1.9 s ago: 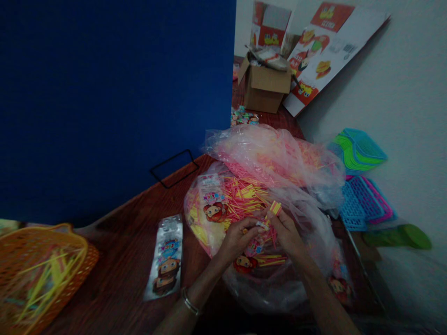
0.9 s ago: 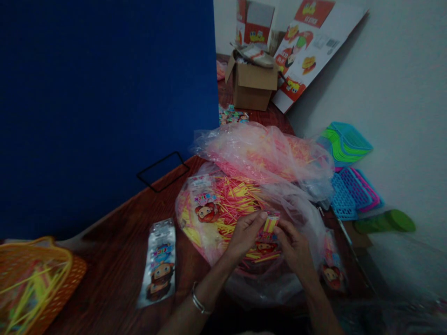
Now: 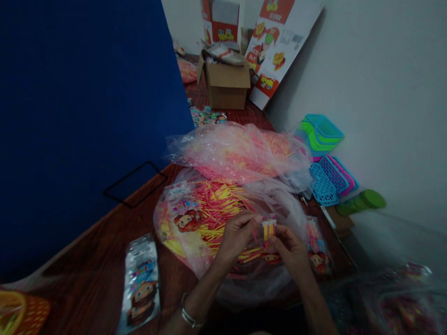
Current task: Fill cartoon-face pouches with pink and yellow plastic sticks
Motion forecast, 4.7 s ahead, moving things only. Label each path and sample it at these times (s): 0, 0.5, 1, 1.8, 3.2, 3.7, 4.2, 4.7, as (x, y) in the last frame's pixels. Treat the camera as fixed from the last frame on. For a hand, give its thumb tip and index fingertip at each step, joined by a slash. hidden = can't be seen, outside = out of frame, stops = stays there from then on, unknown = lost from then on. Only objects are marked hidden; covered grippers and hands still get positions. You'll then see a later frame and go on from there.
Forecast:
clear cartoon-face pouch: (270, 242) (320, 247) (313, 250) (315, 254) stops
bunch of pink and yellow sticks: (269, 232) (321, 237) (313, 238) stops
clear cartoon-face pouch: (183, 207) (183, 207) (186, 209) (159, 203) (231, 285) (253, 257) (244, 251) (231, 249)
bunch of pink and yellow sticks: hidden hidden hidden hidden hidden hidden (255, 232) (270, 227)
left hand: (260, 219)/(265, 223) (159, 208)/(156, 203) (174, 197)/(171, 202) (134, 196)/(145, 191) (220, 254)/(227, 255) (245, 225)/(250, 231) (233, 225)/(237, 229) (219, 226)/(221, 228)
right hand: (271, 237)/(268, 231) (321, 243)/(325, 246) (310, 233)/(315, 221) (236, 216)/(232, 216) unknown

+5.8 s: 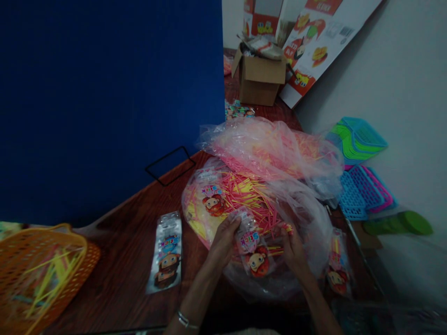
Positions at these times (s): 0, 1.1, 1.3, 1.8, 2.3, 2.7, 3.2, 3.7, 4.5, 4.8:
clear cartoon-face pouch: (251, 244) (253, 254) (253, 254) (253, 252) (253, 247) (257, 246) (313, 250) (324, 257) (338, 266) (338, 266)
bunch of pink and yellow sticks: (287, 229) (294, 220) (290, 213) (272, 217) (261, 232) (263, 237) (316, 237) (325, 242) (337, 249) (337, 249)
clear cartoon-face pouch: (211, 194) (211, 194) (211, 194) (211, 194) (211, 194) (211, 194) (211, 194) (211, 193) (208, 184) (191, 174)
left hand: (245, 218)/(244, 215) (264, 231)/(261, 230) (269, 236)/(266, 232) (263, 230)/(264, 228) (260, 224)/(268, 224) (264, 226)/(272, 224) (262, 220)/(267, 212) (201, 183)/(190, 182) (193, 176)/(193, 171) (173, 170)/(183, 170)
right hand: (283, 230)/(277, 229) (293, 217)/(285, 219) (286, 209)/(279, 209) (270, 214)/(259, 210) (274, 232)/(266, 214) (271, 231)/(264, 228) (315, 245)/(314, 240) unknown

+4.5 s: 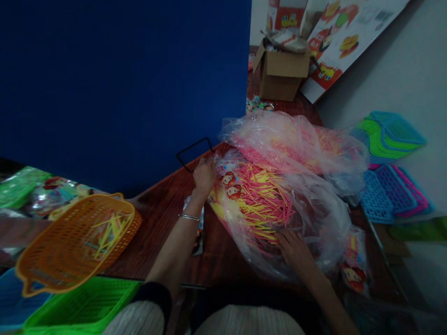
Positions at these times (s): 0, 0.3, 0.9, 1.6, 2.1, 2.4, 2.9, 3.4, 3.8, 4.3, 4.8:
clear cartoon-face pouch: (227, 171) (214, 159) (250, 293) (247, 301) (245, 295) (249, 272) (254, 233) (257, 222) (254, 215) stops
bunch of pink and yellow sticks: hidden hidden hidden hidden hidden (299, 229) (300, 235) (299, 233) (284, 230) (284, 226) (293, 225)
left hand: (214, 162)/(214, 159) (200, 154)/(207, 156) (273, 267)/(275, 275) (262, 273)/(264, 279) (263, 268)/(263, 278) unknown
right hand: (282, 241)/(275, 235) (287, 247)/(279, 240) (291, 246)/(280, 236) (263, 238)/(256, 232) (274, 241)/(267, 239) (293, 231)/(286, 227) (297, 234)/(292, 233) (296, 231)/(289, 233) (282, 229)/(276, 233) (284, 227)/(278, 221) (288, 227)/(281, 221)

